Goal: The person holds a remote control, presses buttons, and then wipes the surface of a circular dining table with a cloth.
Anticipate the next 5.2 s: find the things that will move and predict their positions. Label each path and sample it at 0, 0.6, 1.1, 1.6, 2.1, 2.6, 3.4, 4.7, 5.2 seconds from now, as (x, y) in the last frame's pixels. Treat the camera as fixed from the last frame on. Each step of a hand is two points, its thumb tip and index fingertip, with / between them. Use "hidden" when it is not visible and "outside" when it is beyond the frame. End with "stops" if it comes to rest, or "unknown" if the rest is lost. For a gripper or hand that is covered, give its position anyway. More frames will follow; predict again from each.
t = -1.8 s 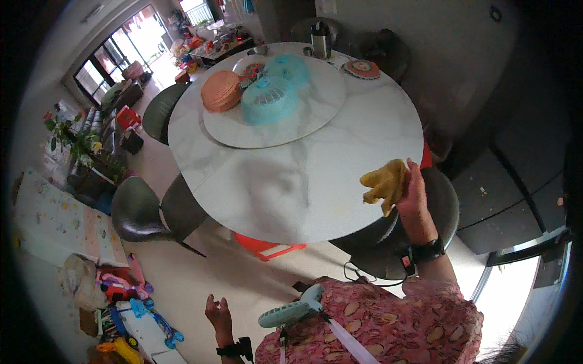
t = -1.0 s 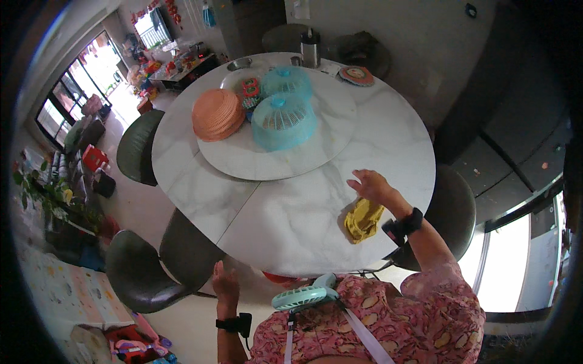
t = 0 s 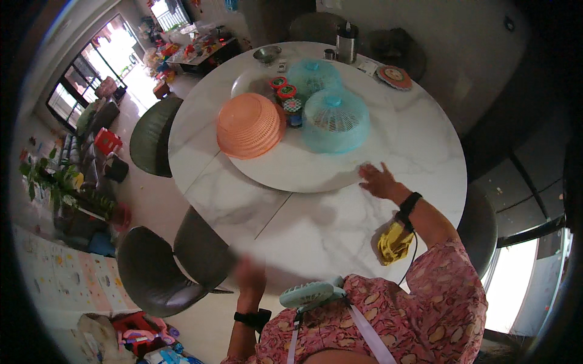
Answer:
white remote control: (282, 66) (282, 66) (282, 66) (282, 66) (225, 134) (217, 140) (217, 137) (327, 166) (338, 189)
left hand: (261, 267)/(250, 255) (211, 243)/(199, 232) (191, 180)/(184, 166) (210, 154)/(208, 136) (218, 155)/(220, 138) (211, 162)/(210, 152) (227, 152)/(220, 152) (329, 197)/(315, 174) (349, 216)/(335, 187)
right hand: (362, 187)/(361, 173) (349, 215)/(345, 197) (371, 194)/(368, 172) (385, 171)/(380, 152) (383, 164)/(379, 149) (379, 175)/(377, 160) (384, 185)/(384, 186) (338, 193)/(326, 173) (363, 188)/(353, 170)

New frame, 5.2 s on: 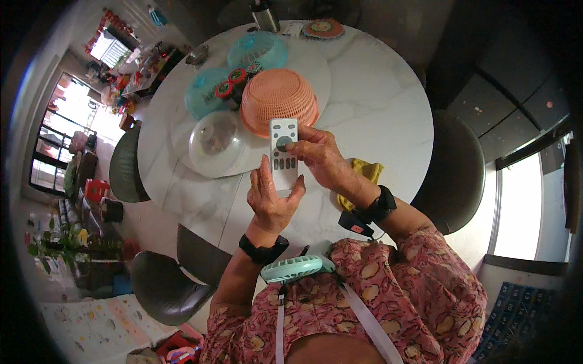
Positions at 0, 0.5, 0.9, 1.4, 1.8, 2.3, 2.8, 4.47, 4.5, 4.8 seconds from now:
yellow cloth: (363, 178) (363, 178) (363, 178) (363, 178) (363, 178) (363, 178) (356, 182) (357, 110) (348, 112) (335, 189)
white remote control: (284, 154) (279, 160) (281, 161) (282, 165) (284, 169) (288, 168) (262, 207) (247, 227) stops
left hand: (297, 177)/(265, 155) (295, 183)/(262, 162) (296, 182)/(265, 162) (297, 187)/(266, 170) (299, 190)/(267, 171) (301, 194)/(284, 183) (275, 220)/(259, 210) (259, 238)/(243, 234) (258, 238)/(242, 234) (257, 239)/(245, 230)
right hand: (292, 147)/(279, 132) (291, 151)/(278, 133) (291, 149)/(280, 133) (294, 147)/(283, 138) (293, 147)/(285, 139) (295, 149)/(290, 140) (348, 189)/(356, 169) (337, 125)/(343, 115) (327, 130)/(332, 119) (335, 220)/(319, 209)

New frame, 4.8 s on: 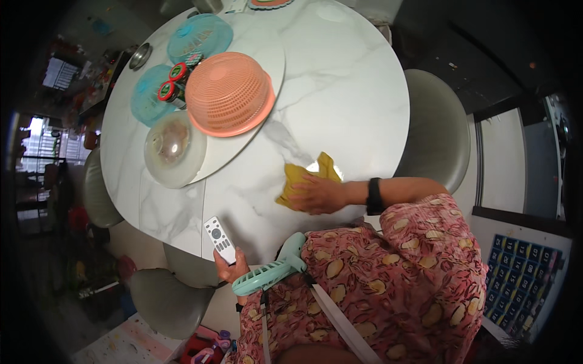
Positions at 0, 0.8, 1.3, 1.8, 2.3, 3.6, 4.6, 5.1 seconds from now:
yellow cloth: (307, 180) (293, 151) (346, 96) (308, 162) (295, 144) (361, 152) (295, 161) (375, 124)
white remote control: (220, 240) (181, 242) (196, 244) (159, 260) (174, 270) (209, 254) (222, 240) (244, 235)
left hand: (237, 250)/(223, 243) (235, 237)/(221, 231) (238, 246)/(223, 243) (241, 242)/(224, 239) (239, 253)/(228, 252) (235, 248)/(232, 249) (219, 241)/(209, 238) (243, 218)/(231, 219)
right hand: (313, 212)/(294, 204) (287, 182)/(275, 166) (324, 108)/(326, 90) (314, 188)/(298, 183) (292, 167)/(279, 152) (356, 186)/(343, 165) (297, 200)/(280, 181) (373, 145)/(362, 138)

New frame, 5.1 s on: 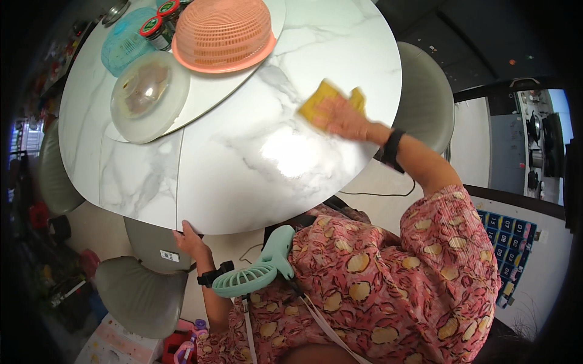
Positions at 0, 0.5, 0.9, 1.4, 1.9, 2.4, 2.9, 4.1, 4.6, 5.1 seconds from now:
yellow cloth: (329, 104) (241, 183) (322, 65) (222, 157) (271, 26) (281, 83) outside outside (312, 90) (293, 42)
left hand: (185, 225)/(174, 227) (166, 242)/(167, 252) (154, 255)/(158, 270) (158, 268)/(160, 279) (159, 269)/(161, 282) (158, 275)/(163, 286) (164, 285)/(158, 296) (161, 285)/(160, 293) (165, 280)/(155, 285) (157, 278)/(160, 292)
right hand: (326, 129)/(313, 121) (245, 211)/(229, 209) (310, 81)/(307, 64) (222, 192)/(207, 181) (246, 35)/(253, 20) (277, 102)/(268, 90) outside outside (298, 107)/(305, 85) (278, 47)/(286, 30)

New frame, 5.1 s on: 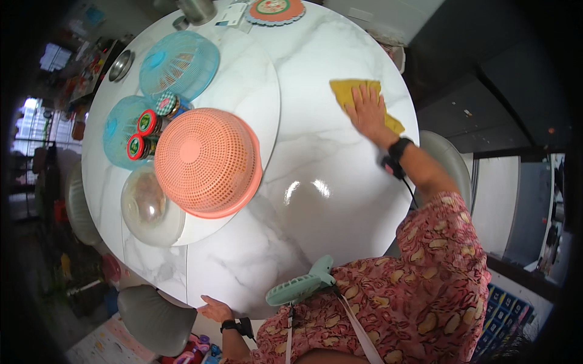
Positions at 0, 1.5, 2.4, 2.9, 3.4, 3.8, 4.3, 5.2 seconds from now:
yellow cloth: (363, 102) (257, 97) (259, 134) (284, 113) (249, 169) (296, 86) (255, 179) (270, 166)
round white marble turntable: (194, 133) (201, 129) (202, 128) (202, 119) (207, 119) (213, 117) (220, 119) (218, 128)
left hand: (203, 296)/(201, 306) (225, 239)/(202, 233) (238, 242)/(226, 231) (256, 216)/(242, 198) (225, 233)/(213, 218) (201, 234)/(193, 217) (242, 224)/(229, 205) (245, 217)/(236, 200)
right hand: (348, 106)/(355, 87) (251, 121)/(242, 109) (253, 158)/(242, 150) (282, 127)/(275, 121) (251, 185)/(239, 180) (294, 94)/(288, 86) (250, 202)/(238, 195) (269, 186)/(258, 177)

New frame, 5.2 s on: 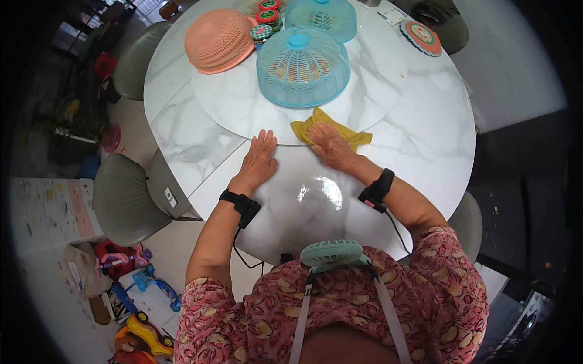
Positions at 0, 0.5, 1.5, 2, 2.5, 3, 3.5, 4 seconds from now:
yellow cloth: (326, 131) (238, 114) (303, 135) (372, 92) (299, 121) (343, 94) (271, 118) (292, 127)
round white marble turntable: (297, 71) (303, 68) (303, 68) (308, 70) (309, 74) stops
left hand: (271, 159)/(274, 138) (231, 184)/(228, 166) (249, 136)/(237, 118) (278, 165)/(273, 140) (255, 157)/(248, 133) (230, 160)/(224, 142) (254, 166)/(249, 139) (257, 156)/(259, 128)
right hand: (313, 147)/(309, 132) (228, 129)/(225, 110) (283, 150)/(280, 135) (362, 89)/(369, 78) (279, 128)/(277, 112) (336, 97)/(340, 82) (254, 138)/(253, 115) (287, 153)/(279, 131)

